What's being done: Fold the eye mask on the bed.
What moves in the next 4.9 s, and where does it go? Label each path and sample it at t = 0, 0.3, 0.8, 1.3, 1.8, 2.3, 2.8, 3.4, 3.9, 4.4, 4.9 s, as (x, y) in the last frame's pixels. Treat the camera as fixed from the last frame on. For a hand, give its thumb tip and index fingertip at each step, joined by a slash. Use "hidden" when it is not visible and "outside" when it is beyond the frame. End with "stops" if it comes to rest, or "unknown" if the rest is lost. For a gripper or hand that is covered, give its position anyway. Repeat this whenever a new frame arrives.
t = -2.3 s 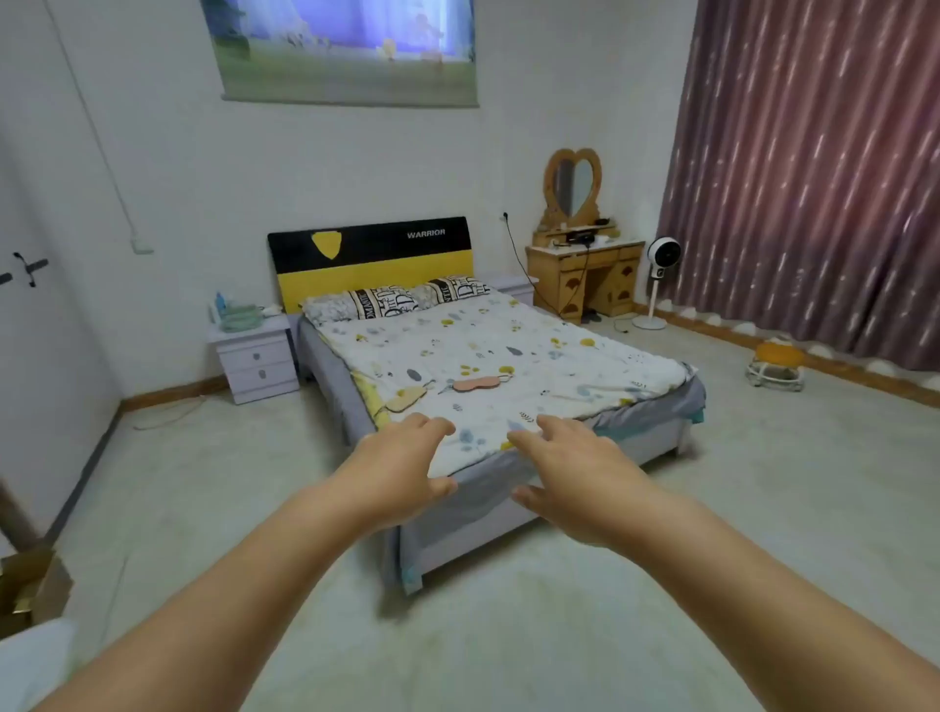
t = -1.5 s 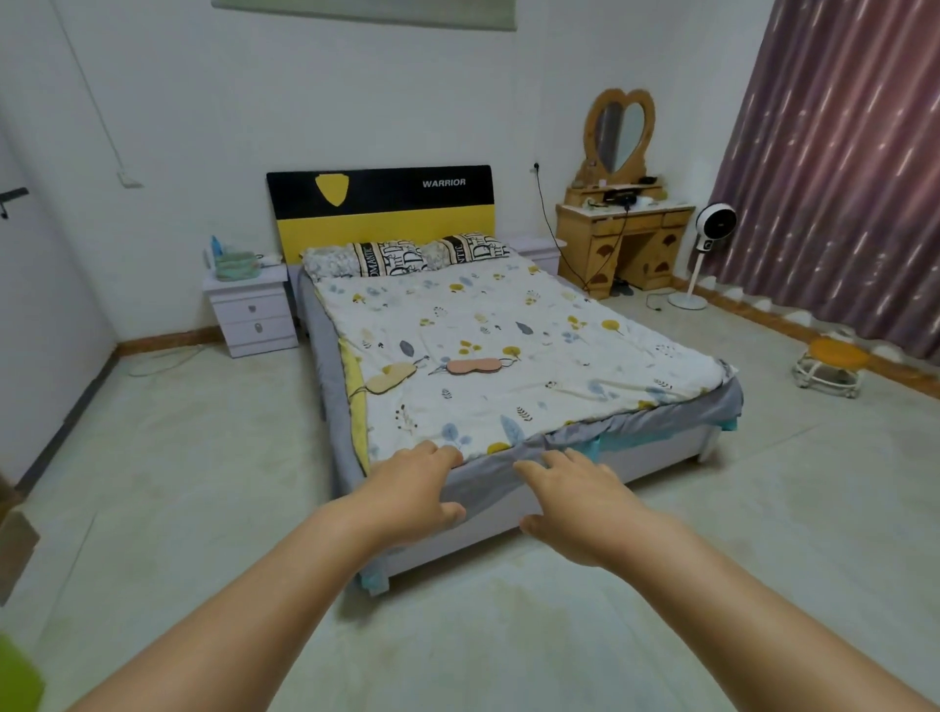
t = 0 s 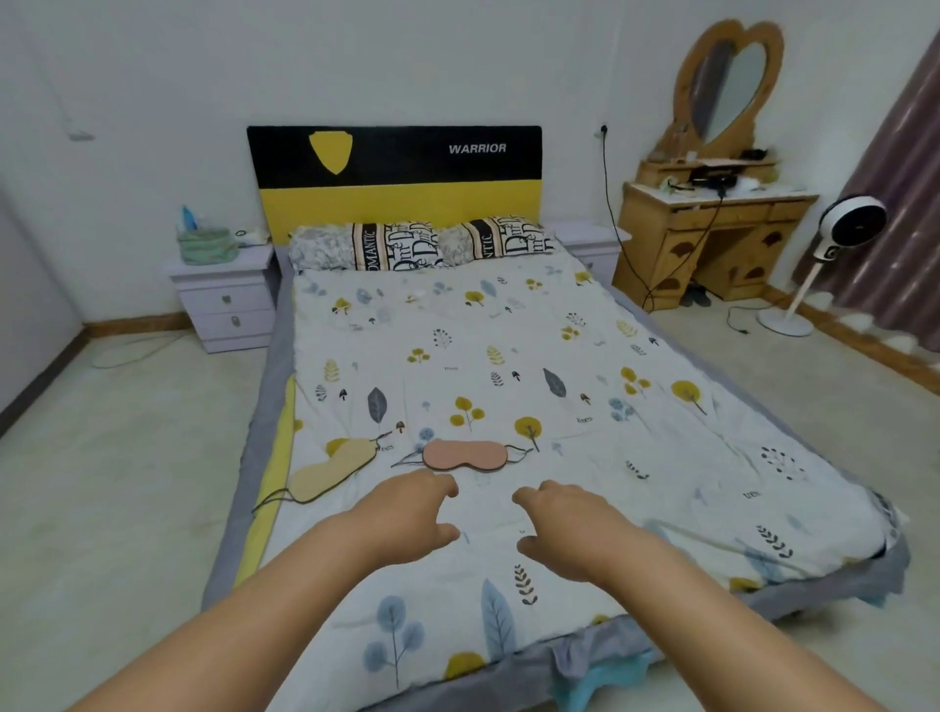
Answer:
pink and gray eye mask: (464, 454) (464, 454) (464, 454) (464, 454) (467, 455) (464, 460) (458, 451) (473, 459) (471, 462) (477, 473) (504, 434)
left hand: (459, 520)/(457, 480) (455, 453)/(452, 431) (472, 424)/(467, 415) (469, 436)/(464, 434) (451, 449)/(449, 437) (445, 447)/(433, 449) (454, 425)/(461, 436) (456, 457)/(457, 452) (466, 453)/(460, 435) (461, 451)/(449, 460) (488, 414)/(484, 422)
right hand: (520, 530)/(520, 498) (513, 458)/(512, 444) (525, 419)/(518, 418) (511, 435)/(505, 433) (484, 455)/(479, 434) (491, 444)/(493, 443) (462, 437)/(452, 433) (479, 437)/(482, 435) (468, 453)/(475, 428) (482, 445)/(490, 439) (507, 412)/(513, 414)

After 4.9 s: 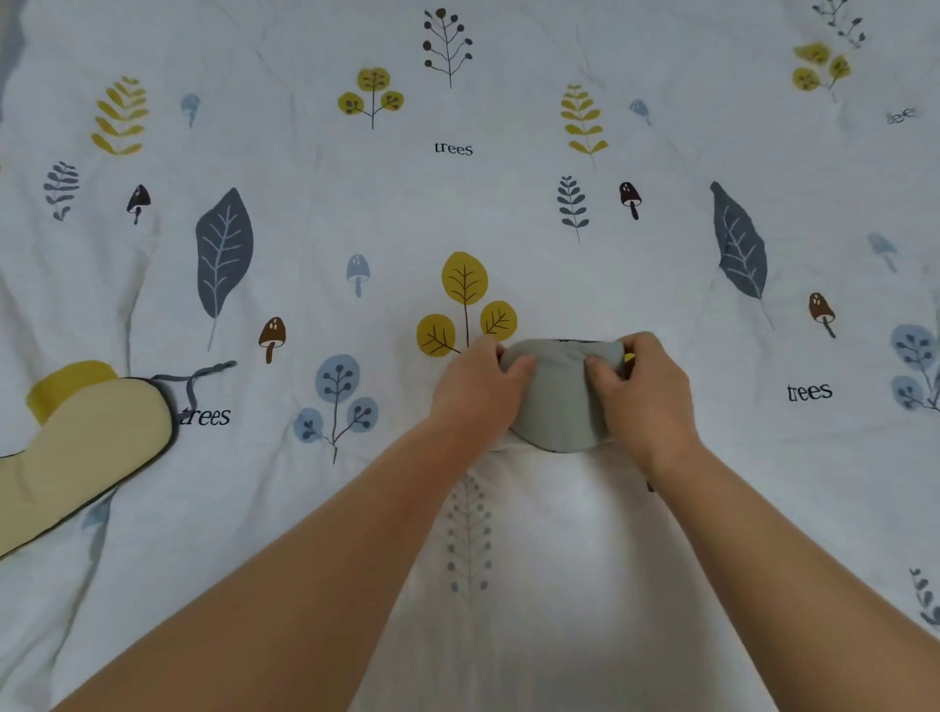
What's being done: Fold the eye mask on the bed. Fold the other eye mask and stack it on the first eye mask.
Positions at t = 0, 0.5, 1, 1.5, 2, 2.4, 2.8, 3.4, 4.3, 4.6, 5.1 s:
pink and gray eye mask: (562, 395) (573, 385) (586, 375) stops
beige and green eye mask: (59, 464) (59, 464) (59, 464) (59, 464) (82, 459) (109, 475) (243, 509) (329, 519) (342, 527) (359, 506) (444, 453)
left hand: (529, 350)/(512, 366) (523, 352)/(496, 356) (333, 445)/(337, 451) (122, 504)/(137, 496) (31, 489)/(13, 453) (35, 516)/outside (161, 526)/(173, 491) (256, 494)/(234, 511) (266, 567)/(290, 512) (258, 492)/(275, 452) (420, 427)/(403, 410)
right hand: (590, 352)/(604, 354) (619, 358)/(638, 348) (439, 466)/(431, 440) (229, 492)/(240, 461) (124, 447)/(93, 378) (158, 465)/(145, 418) (323, 477)/(337, 424) (367, 514)/(373, 478) (357, 492)/(339, 507) (385, 472)/(369, 489) (453, 429)/(453, 432)

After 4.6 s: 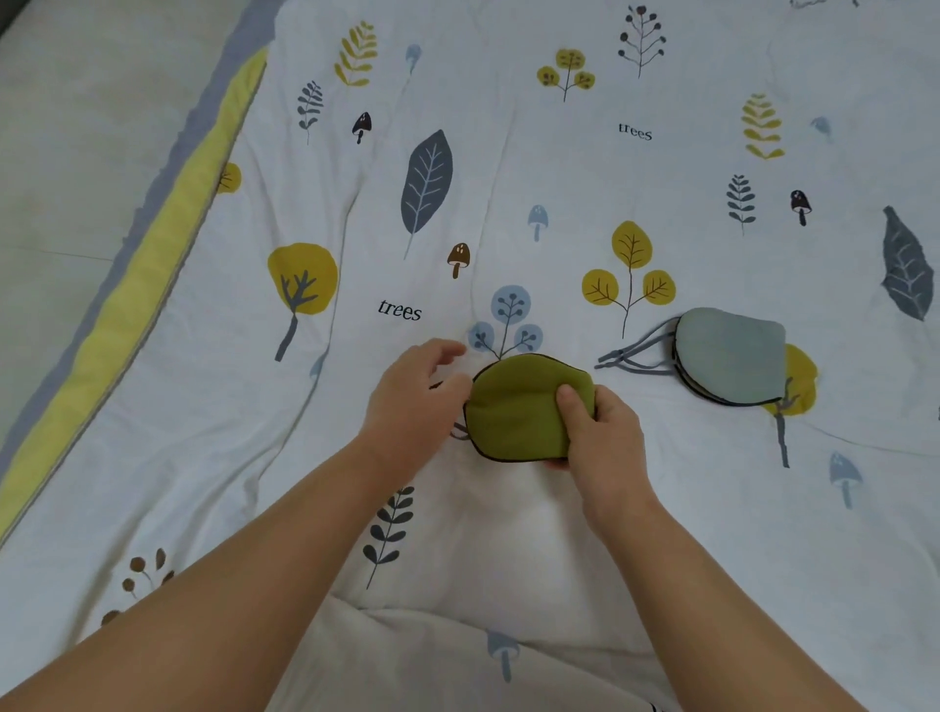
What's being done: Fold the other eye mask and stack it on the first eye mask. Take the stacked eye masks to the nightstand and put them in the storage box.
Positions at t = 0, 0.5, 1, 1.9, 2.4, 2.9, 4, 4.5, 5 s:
pink and gray eye mask: (728, 355) (728, 355) (728, 355) (703, 435) (800, 492) hidden hidden hidden hidden
beige and green eye mask: (527, 408) (612, 381) (749, 340) (743, 357) (934, 328) hidden hidden hidden hidden
left hand: (462, 368)/(471, 344) (601, 351)/(579, 337) (721, 311)/(699, 300) (705, 322)/(688, 305) (825, 232)/(759, 195) unknown
right hand: (564, 381)/(553, 389) (629, 359)/(626, 364) (772, 319)/(771, 340) (764, 317)/(767, 353) outside/(901, 291) unknown

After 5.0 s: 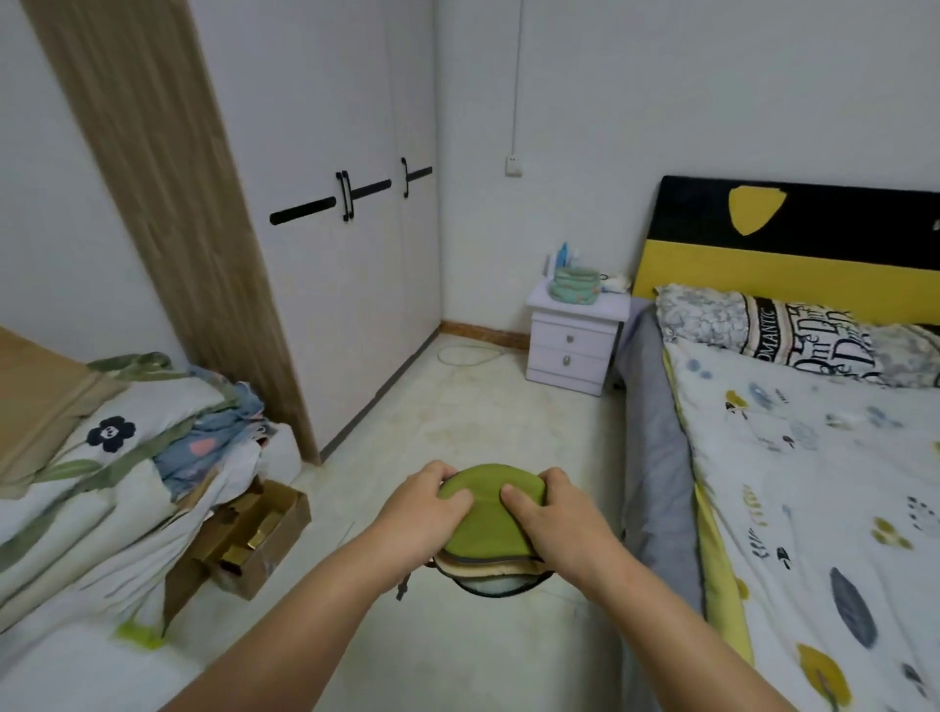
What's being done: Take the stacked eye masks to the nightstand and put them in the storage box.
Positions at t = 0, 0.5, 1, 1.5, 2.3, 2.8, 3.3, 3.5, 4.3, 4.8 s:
pink and gray eye mask: (495, 584) (560, 433) (575, 343) (572, 292) (597, 251) (592, 235) (595, 242) (593, 250) hidden hidden
beige and green eye mask: (491, 517) (558, 394) (574, 319) (573, 274) (597, 238) (593, 224) (595, 233) (592, 242) (577, 287) (575, 296)
left hand: (466, 481)/(469, 474) (543, 373)/(547, 373) (563, 306)/(566, 307) (566, 265)/(568, 268) (589, 232)/(590, 236) (588, 219)/(590, 220) (591, 226)/(590, 229) (588, 235)/(587, 238) (574, 282)/(572, 284) (571, 290)/(569, 292)
right hand: (501, 478)/(524, 486) (569, 370)/(584, 381) (582, 302)/(594, 314) (580, 262)/(591, 271) (601, 229)/(607, 236) (598, 216)/(603, 225) (599, 226)/(603, 233) (596, 236)/(599, 241) (580, 282)/(583, 284) (578, 290)/(581, 294)

